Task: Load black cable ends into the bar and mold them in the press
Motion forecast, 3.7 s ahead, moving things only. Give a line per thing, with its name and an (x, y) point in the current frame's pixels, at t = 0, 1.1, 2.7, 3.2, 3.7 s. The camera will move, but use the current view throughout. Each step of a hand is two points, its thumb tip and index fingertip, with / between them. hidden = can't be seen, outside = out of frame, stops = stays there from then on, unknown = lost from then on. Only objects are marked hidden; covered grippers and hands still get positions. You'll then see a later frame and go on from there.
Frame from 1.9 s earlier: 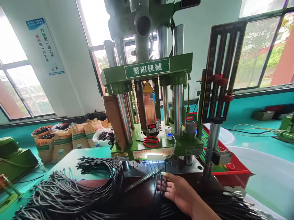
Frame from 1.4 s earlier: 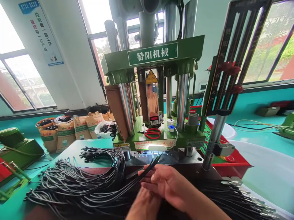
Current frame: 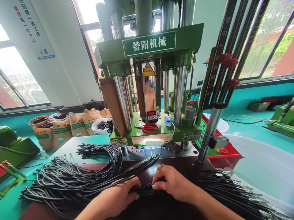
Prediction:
small bunch of black cables with metal terminals: hidden hidden hidden (160, 208) (190, 187)
large bundle of black cables with metal terminals: (202, 185) (199, 182) (204, 184) (216, 195) (216, 195)
left hand: (135, 197)/(139, 190) (138, 187)/(140, 175) (139, 186)/(140, 177) outside/(169, 212) (197, 198)/(194, 200)

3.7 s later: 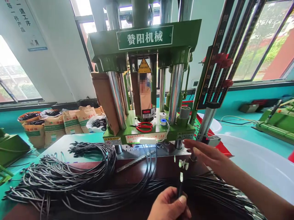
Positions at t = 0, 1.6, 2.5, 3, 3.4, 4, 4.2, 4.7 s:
slotted metal loading bar: (134, 162) (180, 167) (189, 178) (188, 180) (188, 181) (193, 181) stops
small bunch of black cables with metal terminals: (181, 186) (171, 189) (179, 196) (179, 195) (180, 194) (177, 193) (178, 195) (179, 197)
left hand: (186, 197)/(184, 199) (182, 192)/(173, 188) (200, 202)/(189, 206) (201, 204)/(189, 210) (201, 203)/(190, 207) (190, 191)/(184, 194) (192, 199)/(186, 200) (188, 200)/(186, 202)

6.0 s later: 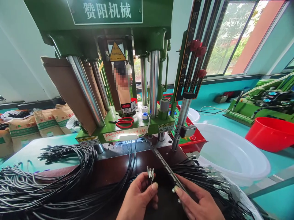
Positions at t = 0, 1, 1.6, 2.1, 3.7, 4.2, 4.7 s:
left hand: (158, 183)/(156, 179) (172, 183)/(164, 188) (161, 179)/(157, 177) (163, 174)/(159, 182) (152, 166)/(151, 170) (158, 174)/(157, 177) (158, 175)/(156, 178)
right hand: (176, 186)/(171, 175) (175, 192)/(168, 176) (178, 191)/(171, 176) (178, 192)/(170, 177) unknown

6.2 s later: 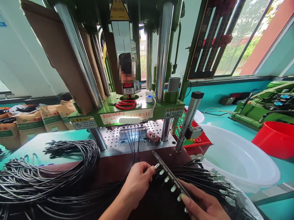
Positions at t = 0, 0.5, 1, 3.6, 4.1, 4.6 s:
slotted metal loading bar: hidden (171, 178) (167, 177) (160, 159) stops
small bunch of black cables with metal terminals: (161, 188) (160, 189) (154, 188) (148, 169) stops
small bunch of black cables: (135, 153) (135, 153) (135, 153) (125, 161) (57, 143) (79, 146)
left hand: (154, 166)/(154, 175) (155, 167)/(154, 174) (150, 158)/(148, 165) (104, 144)/(111, 144) (43, 135)/(47, 132) (76, 147)/(72, 153)

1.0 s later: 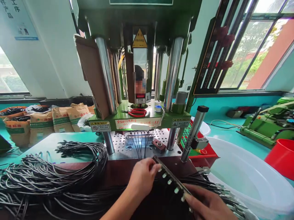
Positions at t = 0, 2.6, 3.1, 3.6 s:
slotted metal loading bar: (175, 180) (167, 164) stops
small bunch of black cables with metal terminals: (163, 190) (157, 172) stops
small bunch of black cables: (141, 150) (135, 163) (74, 142) (93, 146)
left hand: (157, 163)/(155, 170) (116, 146)/(121, 147) (63, 133)/(67, 131) (91, 146)/(86, 152)
right hand: (183, 190)/(176, 187) (145, 128)/(145, 126) (142, 148)/(145, 149) (171, 161)/(168, 161)

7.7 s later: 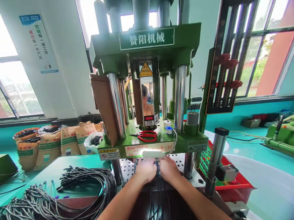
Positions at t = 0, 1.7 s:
small bunch of black cables with metal terminals: (158, 196) (150, 179)
left hand: (154, 165)/(155, 159) (171, 217)/(168, 196)
right hand: (160, 162)/(158, 160) (148, 149)/(149, 150)

